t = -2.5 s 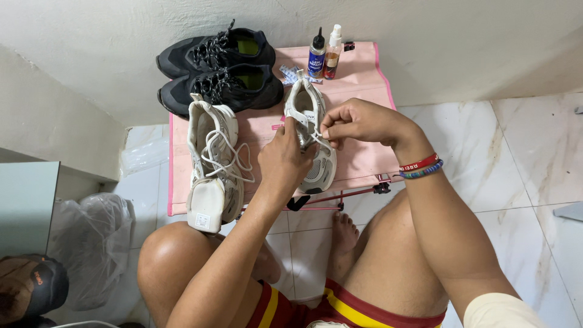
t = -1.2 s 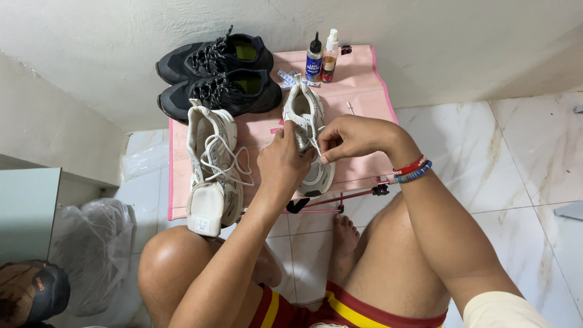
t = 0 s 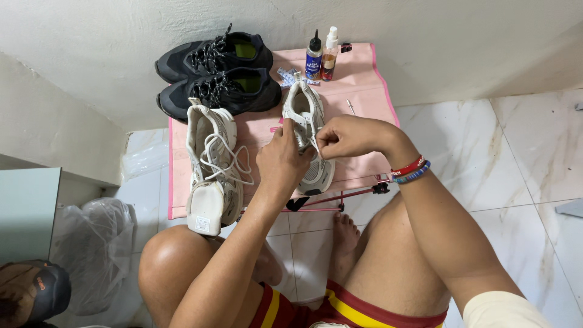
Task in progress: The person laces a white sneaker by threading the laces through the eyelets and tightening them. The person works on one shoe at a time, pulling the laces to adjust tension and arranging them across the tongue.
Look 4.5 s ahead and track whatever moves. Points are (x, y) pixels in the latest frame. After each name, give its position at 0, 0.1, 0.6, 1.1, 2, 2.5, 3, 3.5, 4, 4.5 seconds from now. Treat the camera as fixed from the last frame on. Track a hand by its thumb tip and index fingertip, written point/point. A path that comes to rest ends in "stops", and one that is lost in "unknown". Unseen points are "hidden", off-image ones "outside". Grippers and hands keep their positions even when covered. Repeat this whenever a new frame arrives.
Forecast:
white shoelace: (314, 143) (314, 144) (317, 142) (307, 145) (317, 129) (312, 136) (311, 144) (304, 140) (305, 146) (307, 137)
left hand: (311, 153)/(292, 133) (310, 154)/(292, 133) (311, 154)/(293, 130) (309, 154)/(294, 131) (312, 151)/(292, 130) (296, 156)/(294, 149) (291, 144)/(291, 136) (288, 109)/(283, 95) (289, 129)/(289, 117) (278, 144)/(280, 128)
right hand: (325, 155)/(332, 160) (328, 167)/(332, 172) (336, 148)/(341, 148) (313, 151)/(315, 153) (338, 116)/(342, 113) (329, 119)/(324, 112) (318, 124)/(312, 116) (312, 142)/(299, 131) (299, 105)/(290, 122) (313, 90)/(310, 92)

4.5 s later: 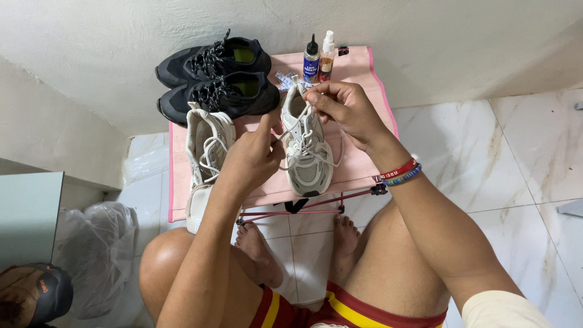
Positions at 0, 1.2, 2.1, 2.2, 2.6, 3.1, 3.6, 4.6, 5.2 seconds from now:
white shoelace: (303, 140) (303, 150) stops
left hand: (275, 147)/(277, 132) (281, 135)/(282, 131) (278, 143)/(280, 139) (278, 143)/(280, 139) (279, 142)/(281, 139) (279, 142)/(282, 140) (280, 139)/(282, 135) (296, 142)/(285, 120) (294, 140)/(291, 116)
right hand: (308, 94)/(306, 96) (308, 132)/(303, 133) (309, 139)/(301, 138) (308, 137)/(300, 136) (306, 137)/(299, 136) (302, 136)/(297, 133) (299, 136)/(295, 134) (299, 135)/(298, 136) (301, 129)/(306, 130)

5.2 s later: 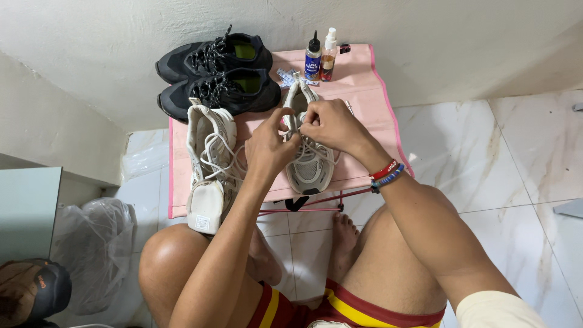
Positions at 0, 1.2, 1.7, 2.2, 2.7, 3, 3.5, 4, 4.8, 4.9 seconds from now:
left hand: (297, 137)/(293, 113) (310, 169)/(282, 119) (309, 172)/(290, 138) (308, 172)/(290, 139) (309, 171)/(291, 138) (308, 172)/(290, 139) (309, 172)/(290, 139) (309, 173)/(290, 139) (299, 176)/(288, 138) (293, 152)/(283, 129)
right hand: (304, 126)/(308, 127) (320, 106)/(315, 112) (314, 136)/(318, 135) (322, 124)/(324, 130) (318, 138)/(319, 134) (321, 140)/(319, 139) (335, 152)/(332, 158) (313, 147)/(320, 155) (322, 133)/(325, 138) (329, 128)/(323, 127)

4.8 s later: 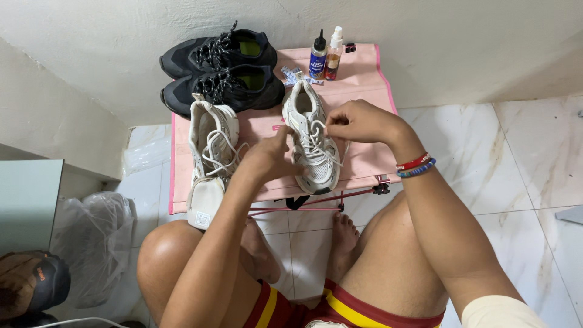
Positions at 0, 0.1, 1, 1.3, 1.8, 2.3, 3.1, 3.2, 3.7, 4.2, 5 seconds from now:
white shoelace: (314, 139) (314, 138) (312, 142) (312, 142) (312, 142) (306, 134) (304, 133) (304, 131) (301, 128) (302, 125) (305, 124)
left hand: (301, 175)/(291, 137) (295, 151)/(286, 128) (298, 127)/(295, 119) (288, 121)/(286, 113) (291, 132)/(290, 110) (300, 150)/(294, 148) (289, 132)/(293, 139) (281, 129)/(287, 135) (266, 115)/(264, 113) (280, 121)/(276, 120) (317, 137)/(319, 115)
right hand: (325, 133)/(329, 137) (333, 127)/(326, 127) (317, 124)/(324, 122) (315, 122)/(323, 120) (307, 122)/(301, 107) (317, 120)/(310, 102) (324, 117)/(317, 97) (325, 116)/(318, 97) (345, 89)/(339, 82) (368, 72)/(364, 62) (317, 113)/(311, 105)

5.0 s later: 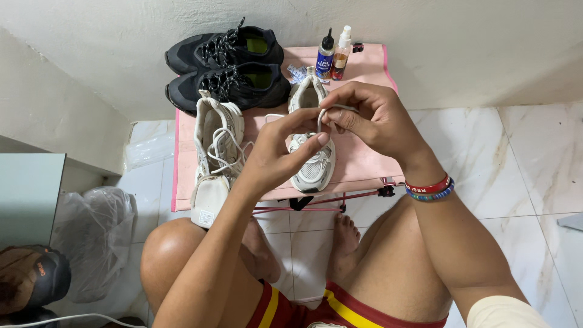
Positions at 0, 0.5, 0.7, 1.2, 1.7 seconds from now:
white shoelace: (318, 125) (304, 127) (303, 126) (302, 127) (301, 135)
left hand: (329, 138)/(331, 116) (273, 99)/(276, 94) (265, 96)/(268, 92) (251, 92)/(253, 84) (243, 91)/(242, 81)
right hand: (329, 114)/(322, 106) (303, 123)/(314, 116) (301, 133)/(309, 124) (313, 134)/(313, 132) (309, 155)/(311, 151)

